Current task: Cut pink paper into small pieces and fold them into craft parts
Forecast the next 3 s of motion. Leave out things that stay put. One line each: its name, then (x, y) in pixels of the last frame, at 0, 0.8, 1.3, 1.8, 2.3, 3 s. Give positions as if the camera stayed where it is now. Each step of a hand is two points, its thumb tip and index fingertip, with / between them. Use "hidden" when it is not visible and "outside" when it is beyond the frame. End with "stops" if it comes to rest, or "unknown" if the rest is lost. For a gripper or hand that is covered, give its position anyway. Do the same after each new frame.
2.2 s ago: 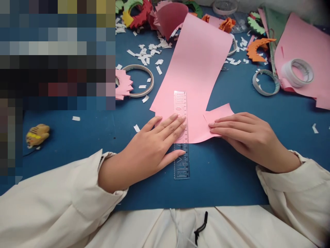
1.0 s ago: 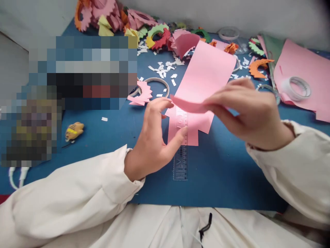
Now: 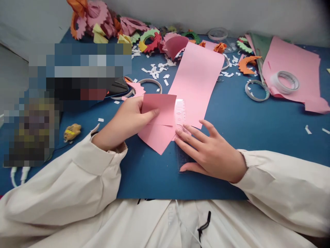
small folded pink paper piece: (159, 121) (169, 117) (171, 115) (175, 126) (179, 125) (179, 130)
clear plastic ruler: (182, 134) (213, 115) (214, 109) stops
left hand: (165, 109)/(164, 107) (165, 118)/(170, 88) (164, 113)/(172, 110) (175, 143)/(183, 119) (181, 137)/(183, 121) (183, 146)/(180, 122)
right hand: (180, 168)/(176, 139) (184, 143)/(181, 124) (183, 148)/(185, 117) (192, 131)/(189, 115) (199, 132)/(194, 124) (197, 135)/(191, 126)

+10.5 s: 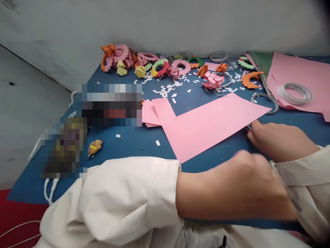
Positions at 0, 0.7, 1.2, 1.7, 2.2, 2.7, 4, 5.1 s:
large pink paper sheet: (209, 126) (206, 119) (210, 118) (212, 121) (211, 124) (216, 122) stops
small folded pink paper piece: (150, 113) (150, 113) (150, 113) (150, 113) (150, 113) (150, 113) (158, 108) (158, 100)
clear plastic ruler: (250, 127) (251, 128) (261, 108) (249, 97) (215, 127) (216, 128) (215, 128) (205, 144)
right hand: (251, 132)/(256, 133) (258, 136)/(256, 129) (271, 133)/(266, 136) (284, 118)/(276, 117) (233, 132)/(227, 129) (235, 135)/(228, 130) (232, 134)/(228, 128) (217, 148)/(211, 140)

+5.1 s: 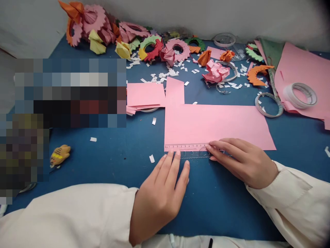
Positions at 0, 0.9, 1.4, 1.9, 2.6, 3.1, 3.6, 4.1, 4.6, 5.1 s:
needle with dark thread: (223, 90) (223, 90) (223, 90) (223, 90) (222, 89) (205, 112) (192, 129) (190, 133) (191, 134) (192, 130)
right hand: (214, 158)/(209, 150) (215, 161)/(209, 155) (214, 161)/(208, 155) (213, 162)/(208, 154) (221, 95)/(222, 99) (204, 120)/(204, 121) (190, 143)/(189, 141) (190, 147)/(188, 146) (193, 146)/(190, 147) (197, 142)/(195, 145)

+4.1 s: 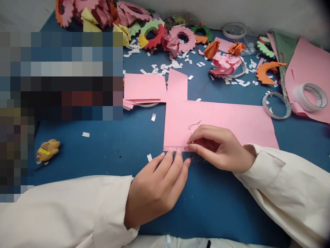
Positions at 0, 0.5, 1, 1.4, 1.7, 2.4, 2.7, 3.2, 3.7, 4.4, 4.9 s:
needle with dark thread: (192, 132) (194, 134) (195, 129) (197, 128) (205, 133) (205, 131) (204, 131) (204, 130) (204, 131) (199, 134) (222, 131)
right hand: (192, 147)/(190, 146) (194, 147)/(192, 147) (199, 143)/(197, 146) (201, 142)/(199, 146) (204, 145)/(202, 147) (205, 143)/(204, 147) (206, 143)/(203, 147) (206, 143)/(204, 147) (205, 144)/(204, 147) (207, 146)/(202, 148) (222, 145)/(221, 147)

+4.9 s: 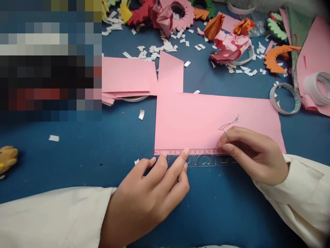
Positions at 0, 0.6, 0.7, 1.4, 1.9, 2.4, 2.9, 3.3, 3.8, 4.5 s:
clear plastic ruler: (199, 158) (199, 158) (199, 158) (199, 158) (199, 158) (199, 158) (205, 159) (229, 158) (235, 158) (231, 156)
needle with dark thread: (225, 131) (250, 131) (249, 131) (244, 133) (242, 133) (238, 133) (249, 130) (277, 130) (280, 128) (284, 126)
left hand: (174, 182)/(184, 171) (173, 183)/(184, 170) (173, 183)/(184, 170) (175, 186)/(185, 171) (178, 187)/(186, 170) (178, 185)/(186, 171) (181, 184)/(191, 169) (208, 190)/(217, 168) (215, 191)/(225, 168) (211, 189)/(225, 169)
right hand: (224, 146)/(223, 150) (247, 144)/(246, 147) (247, 145)/(246, 148) (243, 148)/(242, 151) (243, 148)/(241, 152) (243, 148)/(240, 152) (246, 145)/(244, 148) (267, 145)/(266, 145) (269, 143)/(269, 144) (274, 140)/(271, 143)

